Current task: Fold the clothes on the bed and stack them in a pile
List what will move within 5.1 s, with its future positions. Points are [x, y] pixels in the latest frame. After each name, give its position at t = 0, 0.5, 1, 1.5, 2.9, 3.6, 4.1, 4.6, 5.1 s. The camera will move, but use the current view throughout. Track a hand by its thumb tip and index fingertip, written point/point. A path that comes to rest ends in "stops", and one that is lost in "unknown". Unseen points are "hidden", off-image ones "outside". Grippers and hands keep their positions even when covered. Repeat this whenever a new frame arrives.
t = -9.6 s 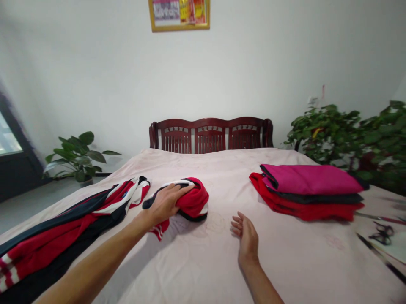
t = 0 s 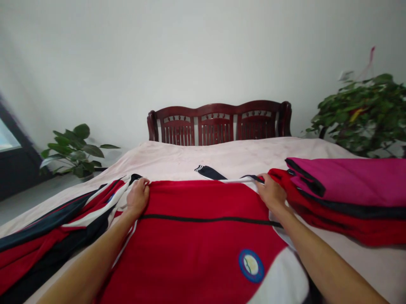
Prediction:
red, navy and white track jacket: [203, 241] [201, 244] [199, 261] [202, 254] [196, 253] [201, 260] [200, 264] [199, 263] [200, 247]
left hand: [149, 187]/[150, 182] [174, 228]/[175, 212] outside [118, 218]/[127, 215] [106, 282]/[115, 256] [90, 284]/[105, 275] [115, 303]/outside outside [118, 243]/[120, 251]
right hand: [256, 181]/[257, 179] [226, 222]/[224, 203] outside/[256, 300] [248, 272]/[244, 278] outside outside [296, 246]/[299, 231] [295, 258]/[291, 259] [257, 246]/[250, 236]

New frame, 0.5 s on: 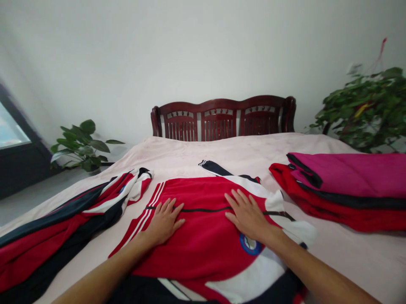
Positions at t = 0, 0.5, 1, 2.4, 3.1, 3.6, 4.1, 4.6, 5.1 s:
red, navy and white track jacket: [206, 230] [206, 241] [209, 234] [203, 235] [207, 242] [206, 244] [206, 244] [207, 231] [212, 230]
left hand: [182, 216]/[182, 202] outside/[145, 281] [137, 202]/[144, 201] [127, 255]/[132, 237] [112, 259]/[124, 252] [137, 272]/[148, 275] [120, 295]/[134, 274] [134, 226]/[136, 233] [161, 223]/[169, 218]
right hand: [230, 211]/[228, 194] [267, 288]/[255, 273] [249, 250]/[245, 255] [200, 289]/[201, 294] outside [293, 232]/[297, 219] [291, 240]/[288, 242] [258, 230]/[252, 222] [259, 235]/[254, 223]

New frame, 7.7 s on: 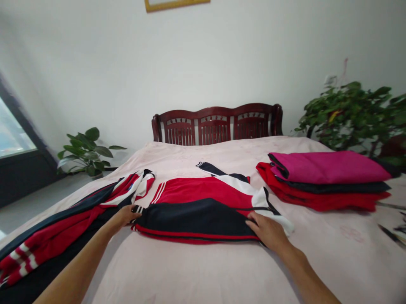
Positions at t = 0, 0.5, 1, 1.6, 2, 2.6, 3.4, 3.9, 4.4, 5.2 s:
red, navy and white track jacket: [206, 213] [206, 213] [205, 213] [208, 212] [209, 215] [207, 228] [205, 223] stops
left hand: [143, 212]/[142, 206] [163, 220]/[165, 209] [160, 219]/[162, 209] [147, 217]/[144, 208] [147, 218]/[142, 207] [146, 195]/[145, 196] [163, 186]/[164, 190] [166, 197]/[167, 199] [162, 200]/[159, 196] [190, 202]/[190, 192]
right hand: [248, 218]/[249, 221] [248, 228]/[249, 214] [275, 216]/[268, 214] [272, 217]/[279, 210] [272, 216]/[273, 212] unknown

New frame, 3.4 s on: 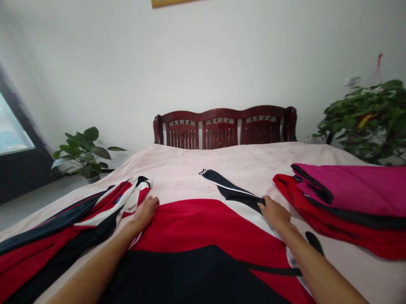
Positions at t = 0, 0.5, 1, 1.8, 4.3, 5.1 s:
red, navy and white track jacket: [209, 253] [207, 255] [206, 257] [207, 253] [211, 261] [212, 265]
left hand: [157, 201]/[159, 204] [159, 218]/[161, 220] [154, 221]/[152, 214] [190, 225]/[192, 210] [187, 237]/[190, 232] [216, 218]/[219, 239]
right hand: [261, 202]/[263, 199] [245, 201]/[239, 190] [224, 216]/[219, 217] [244, 191]/[241, 188] [271, 206]/[270, 210] [272, 219]/[252, 208]

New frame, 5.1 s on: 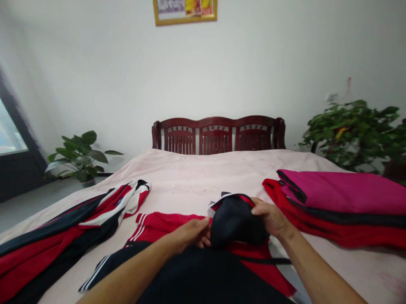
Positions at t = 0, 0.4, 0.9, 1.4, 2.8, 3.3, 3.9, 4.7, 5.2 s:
red, navy and white track jacket: [206, 258] [205, 257] [204, 261] [204, 266] [202, 269] [205, 269] [205, 268] [203, 276] [202, 272]
left hand: [210, 216]/[212, 234] [211, 198]/[216, 200] [189, 218]/[193, 203] [181, 213]/[185, 214] [162, 219]/[162, 210] [161, 228]/[161, 214] [160, 259]/[164, 240] [100, 261]/[98, 249] [115, 259]/[108, 241]
right hand: [254, 214]/[239, 206] [258, 227]/[241, 221] [262, 255]/[239, 236] [275, 280]/[255, 261] [220, 261]/[212, 239] [226, 287]/[222, 253] [255, 275]/[251, 258] [253, 273]/[254, 276] [261, 272]/[265, 279]

